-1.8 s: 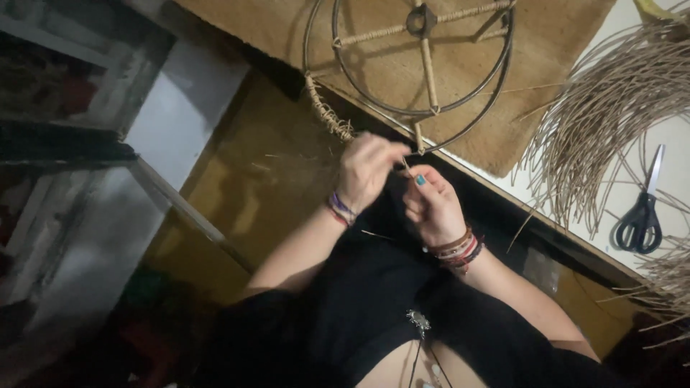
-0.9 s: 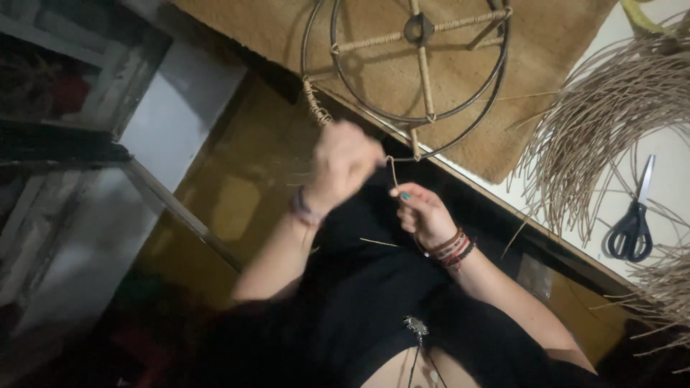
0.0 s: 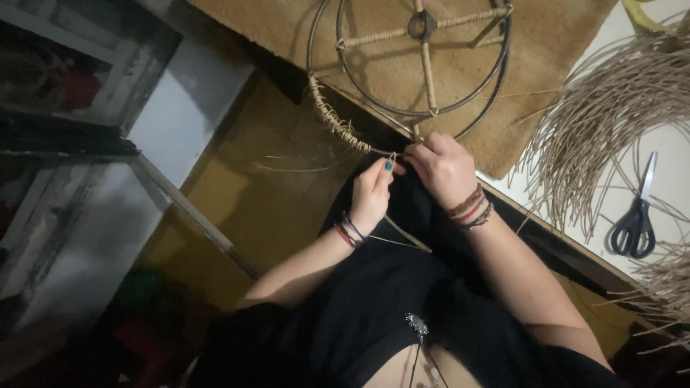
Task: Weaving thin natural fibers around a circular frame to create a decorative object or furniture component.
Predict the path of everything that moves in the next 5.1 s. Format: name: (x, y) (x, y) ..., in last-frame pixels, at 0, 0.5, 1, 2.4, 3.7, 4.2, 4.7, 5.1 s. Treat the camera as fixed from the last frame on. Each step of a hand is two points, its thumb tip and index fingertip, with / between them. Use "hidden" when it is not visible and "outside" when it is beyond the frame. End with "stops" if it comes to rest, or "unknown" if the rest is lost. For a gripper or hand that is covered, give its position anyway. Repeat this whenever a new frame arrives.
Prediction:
thin tan fiber strand: (390, 219) (381, 202) (397, 200) (394, 184) hidden hidden hidden hidden
thin tan fiber strand: hidden hidden hidden hidden (559, 239) (512, 228) (488, 262) (491, 254)
left hand: (387, 163)/(400, 172) (387, 161)/(392, 164) (393, 155)/(395, 146) (518, 226)/(531, 222) (574, 168)/(610, 162) (509, 209)/(508, 205) (482, 156)/(506, 157) (500, 173)/(509, 187)
right hand: (409, 157)/(411, 151) (408, 154)/(412, 151) (408, 155)/(410, 150) (601, 222)/(605, 210) (624, 192)/(621, 166) (674, 117)/(667, 108) (533, 185)/(522, 205) (502, 217)/(540, 178)

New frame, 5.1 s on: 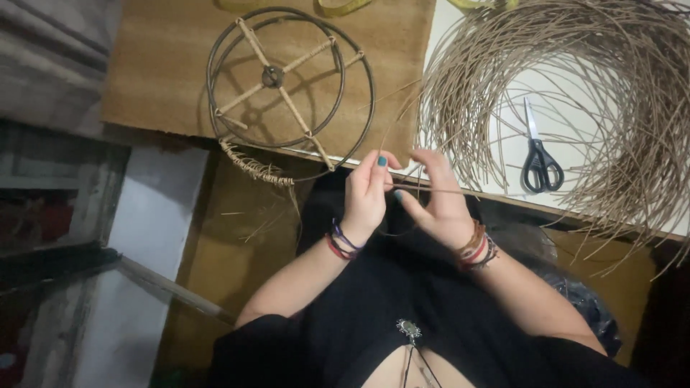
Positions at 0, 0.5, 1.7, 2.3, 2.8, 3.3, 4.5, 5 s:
thin tan fiber strand: (404, 228) (390, 251) (374, 195) (364, 198) (355, 246) (309, 254) (324, 203) (319, 174)
left hand: (381, 159)/(397, 167) (379, 209)/(393, 211) (255, 140)/(276, 144) (242, 162)/(277, 147) (327, 202)/(318, 176) (329, 205)/(330, 214) (288, 206)/(299, 193) (301, 159)/(308, 155)
right hand: (400, 194)/(411, 151) (404, 169)/(377, 171) (457, 197)/(443, 206) (444, 220)/(439, 218) (324, 168)/(327, 161) (334, 199)/(326, 183) (343, 179)/(338, 182) (338, 182)/(334, 181)

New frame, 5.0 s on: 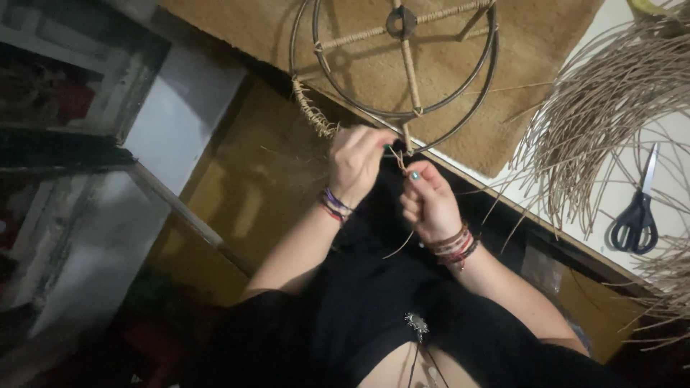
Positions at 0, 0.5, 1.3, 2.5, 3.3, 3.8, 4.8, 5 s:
thin tan fiber strand: (400, 163) (396, 156) (393, 207) (364, 210) (343, 186) stops
thin tan fiber strand: hidden hidden hidden hidden hidden (488, 204) (492, 263) (509, 295)
left hand: (388, 140)/(396, 139) (374, 99)/(371, 110) (388, 162)/(403, 166) (359, 160)/(367, 155) (497, 203)/(488, 187) (464, 210)/(502, 211) (512, 194)/(521, 215) (519, 190)/(522, 215)
right hand: (412, 175)/(407, 172) (410, 187)/(407, 186) (389, 198)/(391, 205) (403, 154)/(404, 149) (548, 218)/(546, 209) (550, 225)/(547, 214) (543, 201)/(527, 203) (489, 243)/(490, 262)

